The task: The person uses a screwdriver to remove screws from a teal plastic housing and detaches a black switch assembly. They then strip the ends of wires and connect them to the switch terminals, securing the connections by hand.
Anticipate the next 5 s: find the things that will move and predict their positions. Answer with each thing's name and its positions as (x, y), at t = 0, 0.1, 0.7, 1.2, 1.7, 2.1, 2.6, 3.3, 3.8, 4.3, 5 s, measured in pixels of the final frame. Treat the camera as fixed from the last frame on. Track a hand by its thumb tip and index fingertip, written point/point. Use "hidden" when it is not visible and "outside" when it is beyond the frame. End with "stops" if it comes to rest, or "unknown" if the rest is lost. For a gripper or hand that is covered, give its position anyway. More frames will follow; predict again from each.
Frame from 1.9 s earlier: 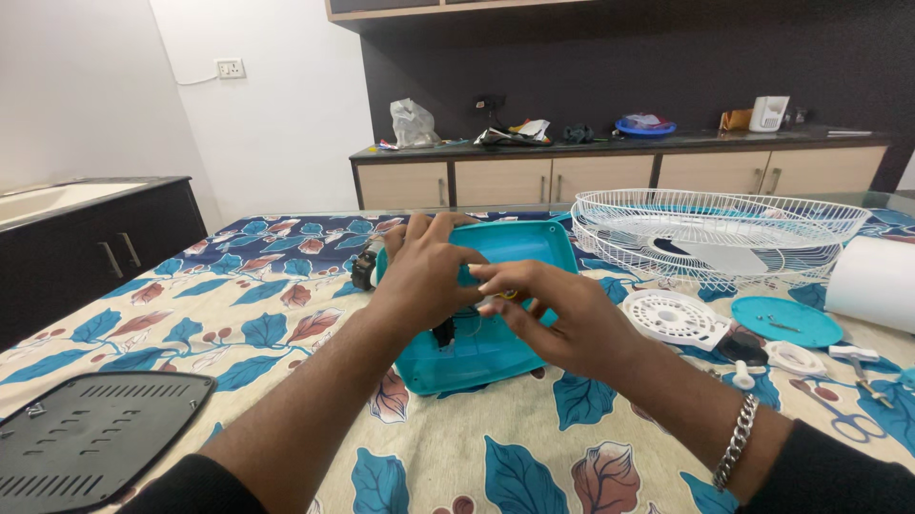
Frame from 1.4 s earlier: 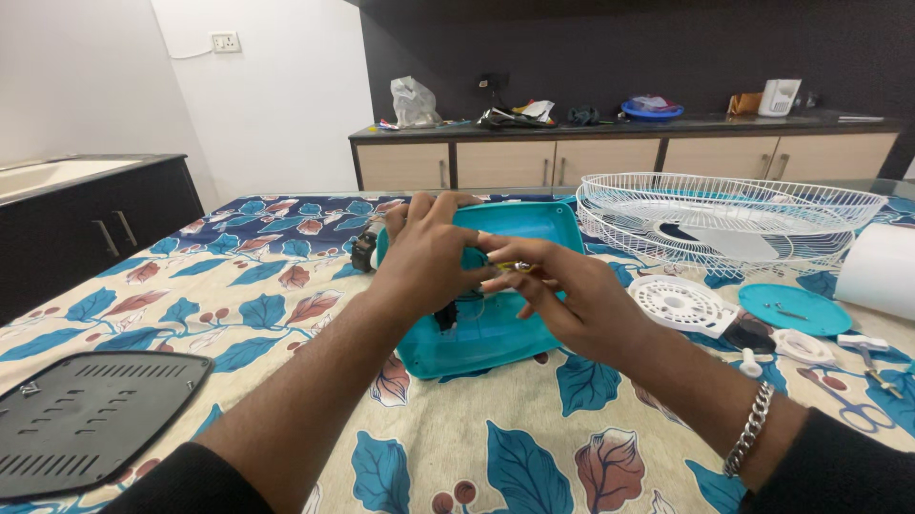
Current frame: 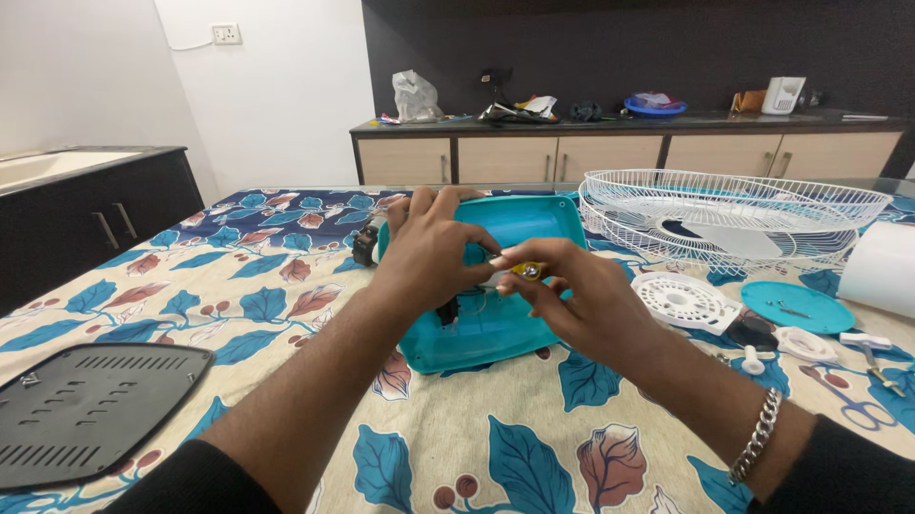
yellow screwdriver: (522, 268) (521, 271) (505, 284) (526, 280) (511, 292) (539, 263) (530, 304) (518, 329) (517, 327) (517, 328) (535, 319)
white cylindrical capacitor: (490, 281) (490, 281) (490, 281) (490, 281) (490, 281) (499, 276) (495, 281) (512, 346) stops
left hand: (498, 273)/(487, 251) (499, 272)/(486, 248) (496, 274)/(488, 254) (494, 275)/(485, 251) (488, 274)/(490, 255) (489, 273)/(490, 260) (491, 277)/(487, 262) (453, 233)/(451, 219) (174, 348)/(169, 337) (169, 389)/(168, 355) (173, 377)/(173, 359)
right hand: (510, 294)/(508, 254) (517, 294)/(509, 267) (505, 302)/(492, 273) (513, 293)/(517, 253) (520, 314)/(495, 272) (534, 278)/(525, 247) (505, 316)/(530, 306) (495, 354)/(522, 335) (497, 359)/(517, 329) (494, 355)/(518, 332) (509, 339)/(532, 318)

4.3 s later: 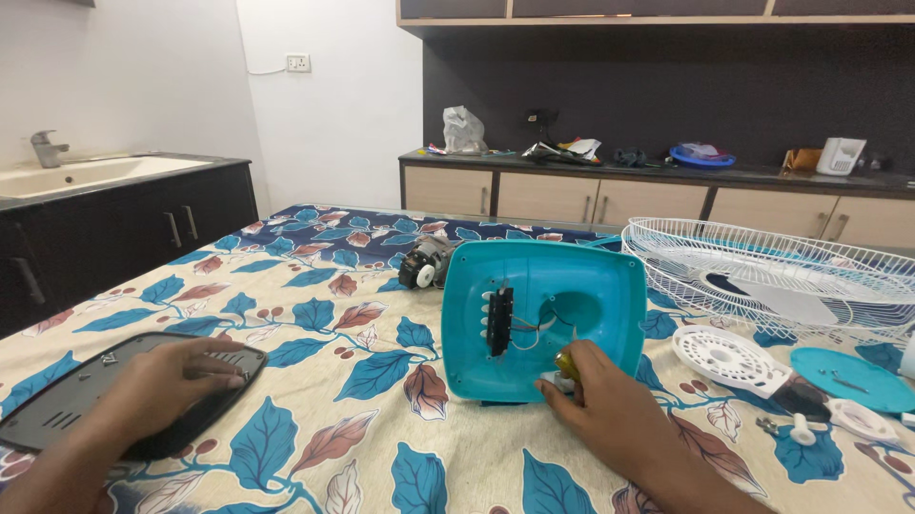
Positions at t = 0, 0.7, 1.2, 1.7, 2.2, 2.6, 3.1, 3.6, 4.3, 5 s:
teal plastic fan base housing: (543, 321) (543, 323) (544, 321) (540, 321) (539, 317) (529, 305) stops
yellow screwdriver: (566, 363) (597, 356) (612, 354) (635, 341) (631, 343) (620, 346) (618, 357) (618, 355) (624, 355) (693, 337)
black switch assembly: (499, 321) (499, 321) (499, 321) (499, 321) (499, 321) (491, 300) (494, 295) (494, 292) (494, 312) (574, 365)
white cylindrical capacitor: (555, 381) (559, 385) (562, 383) (564, 382) (573, 374) (559, 363) (566, 371) (569, 379) (577, 386) (605, 410)
left hand: (234, 382)/(235, 351) (237, 372)/(237, 355) (243, 366)/(238, 349) (329, 307)/(320, 301) (494, 377)/(480, 315) (499, 337)/(465, 288) (509, 319)/(473, 294) (498, 321)/(471, 299) (495, 341)/(475, 292) (561, 382)/(539, 352)
right hand: (542, 387)/(566, 366) (558, 373)/(581, 355) (562, 367)/(586, 352) (559, 369)/(601, 340) (553, 386)/(587, 349) (553, 381)/(577, 355) (554, 395)/(565, 362) (547, 397)/(566, 358) (556, 406)/(572, 360) (585, 355)/(627, 337)

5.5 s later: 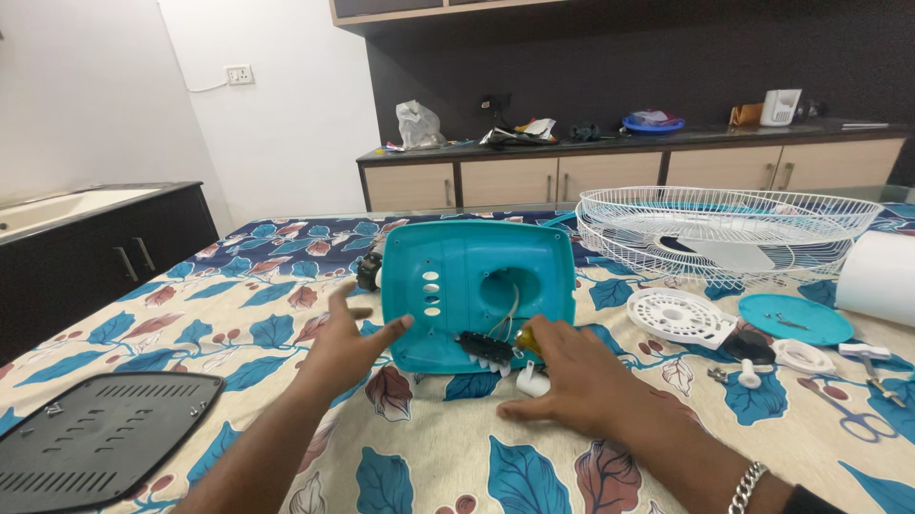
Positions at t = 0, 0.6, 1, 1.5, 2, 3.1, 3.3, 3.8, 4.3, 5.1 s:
yellow screwdriver: (526, 338) (546, 326) (573, 313) (605, 335) (623, 345) stops
black switch assembly: (486, 348) (486, 348) (486, 348) (512, 349) (477, 329) (443, 322) stops
white cylindrical capacitor: (533, 381) (533, 381) (533, 381) (533, 381) (533, 381) (576, 395) (592, 391) (570, 406) (577, 408) (588, 411)
thin electrical wires: (510, 316) (510, 316) (514, 310) (519, 315) (515, 315) (506, 320) (504, 322) (510, 327) (507, 336) (512, 338)
left hand: (410, 319)/(350, 281) (417, 326)/(400, 308) (405, 324)/(373, 303) (497, 372)/(486, 317) (457, 323)/(448, 286) (505, 336)/(500, 329) (503, 338)/(500, 332) (506, 344)/(499, 344) (500, 347)/(506, 356) (507, 347)/(509, 337)
right hand: (505, 416)/(528, 340) (523, 359)/(542, 324) (533, 321)/(550, 319) (605, 349)/(593, 329) (553, 335)/(556, 351) (548, 309)/(533, 319) (567, 301)/(549, 316) (537, 332)/(527, 335) (527, 354)/(523, 340) (531, 341)/(543, 360)

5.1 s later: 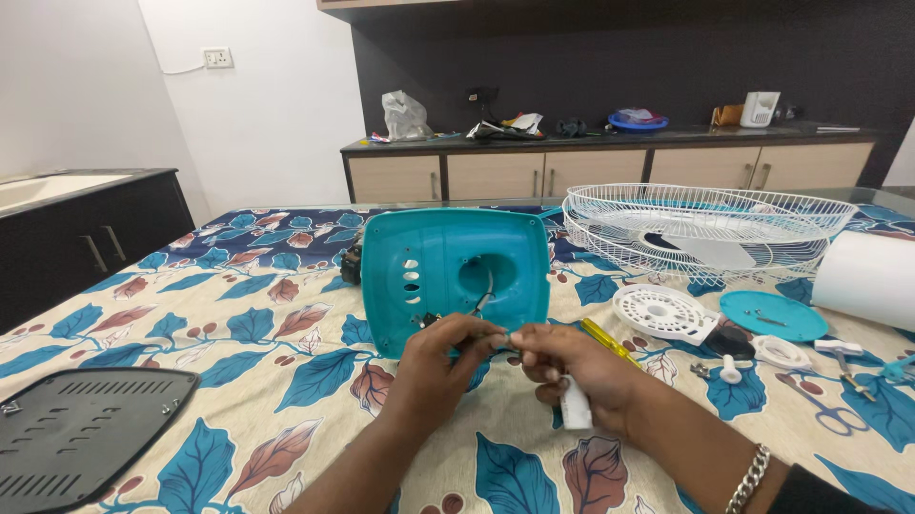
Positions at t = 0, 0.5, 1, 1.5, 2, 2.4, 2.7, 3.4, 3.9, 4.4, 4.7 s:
white cylindrical capacitor: (575, 405) (575, 404) (575, 403) (574, 406) (572, 408) (570, 410) (579, 411) (561, 407) (548, 404) (540, 400) (534, 393)
left hand: (494, 340)/(496, 330) (482, 333)/(494, 349) (482, 342)/(488, 336) (484, 328)/(490, 344) (483, 335)/(491, 352) (481, 341)/(482, 339) (491, 345)/(489, 332) (483, 334)/(486, 344) (486, 332)/(491, 326) (503, 353)/(499, 336) (499, 346)/(500, 334)
right hand: (518, 335)/(530, 353) (518, 344)/(508, 331) (509, 336)/(511, 358) (514, 343)/(507, 335) (515, 354)/(502, 342) (505, 343)/(501, 355) (523, 340)/(520, 355) (513, 348)/(510, 341) (509, 327)/(500, 333) (501, 335)/(493, 336) (509, 330)/(505, 326)

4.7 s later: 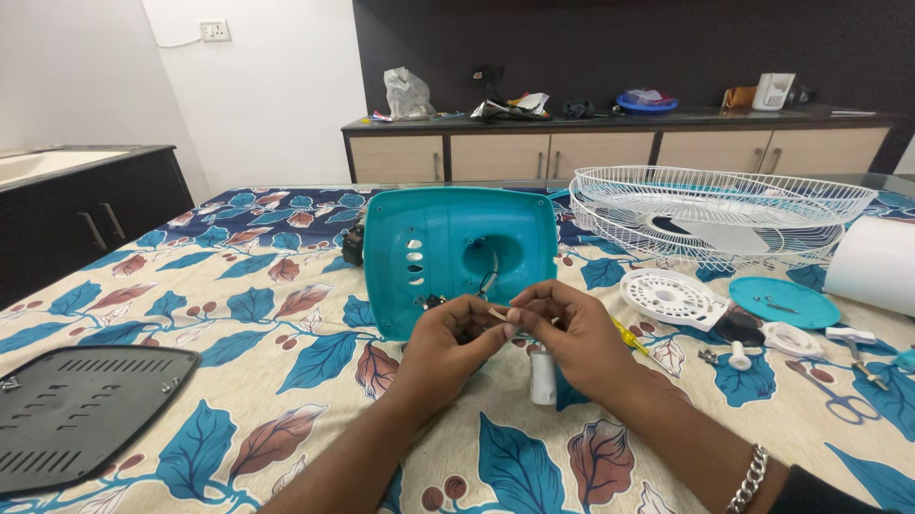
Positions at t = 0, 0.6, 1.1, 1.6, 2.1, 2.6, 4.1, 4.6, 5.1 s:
white cylindrical capacitor: (542, 378) (541, 376) (543, 386) (541, 391) (537, 391) hidden hidden hidden (564, 351)
thin electrical wires: (499, 314) (497, 312) (502, 311) (502, 310) (503, 309) (501, 316) (491, 295) (487, 295) (476, 292)
left hand: (508, 330)/(509, 319) (494, 322)/(498, 322) (501, 315)/(509, 337) (500, 319)/(514, 329) (496, 315)/(509, 330) (487, 315)/(499, 322) (478, 295)/(486, 317) (477, 304)/(481, 313) (456, 286)/(465, 299)
right hand: (518, 315)/(513, 311) (512, 325)/(511, 306) (511, 314)/(506, 318) (517, 304)/(507, 315) (513, 302)/(507, 309) (508, 323)/(515, 315) (507, 326)/(504, 310) (505, 316)/(499, 302) (496, 300)/(488, 307)

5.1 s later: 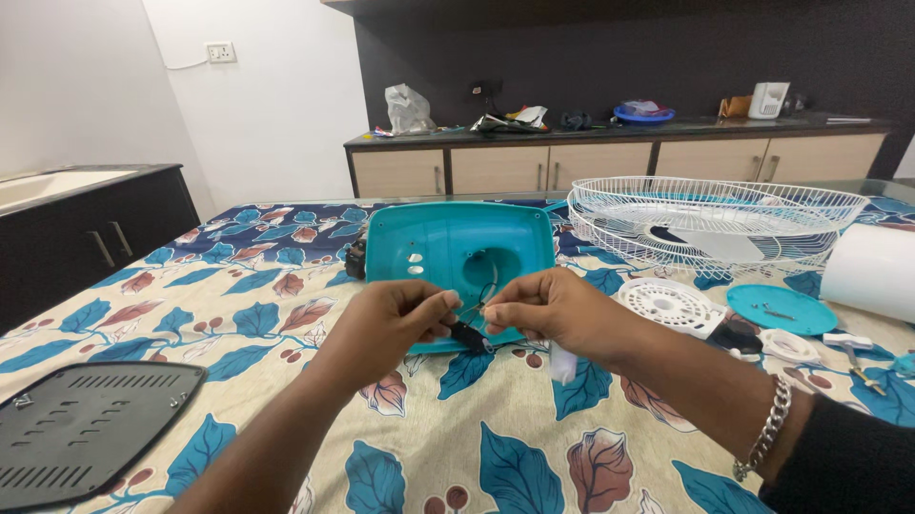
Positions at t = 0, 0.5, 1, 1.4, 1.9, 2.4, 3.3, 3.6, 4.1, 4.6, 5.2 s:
white cylindrical capacitor: (562, 363) (567, 358) (572, 352) (576, 348) hidden hidden (555, 356) (551, 358) (543, 361) (536, 365) (522, 362)
left hand: (454, 300)/(463, 313) (463, 319)/(470, 341) (467, 325)/(471, 336) (450, 307)/(454, 324) (452, 312)/(463, 325) (452, 312)/(461, 326) (455, 301)/(455, 308) (454, 293)/(465, 317) (452, 308)/(452, 312) (449, 288)/(457, 287) (474, 310)/(475, 304)
right hand: (493, 313)/(486, 320) (491, 337)/(490, 325) (492, 341)/(486, 327) (490, 308)/(482, 309) (482, 324)/(476, 317) (485, 321)/(476, 307) (487, 304)/(481, 312) (486, 311)/(478, 296) (476, 308)/(471, 311) (489, 294)/(481, 309) (485, 310)/(481, 309)

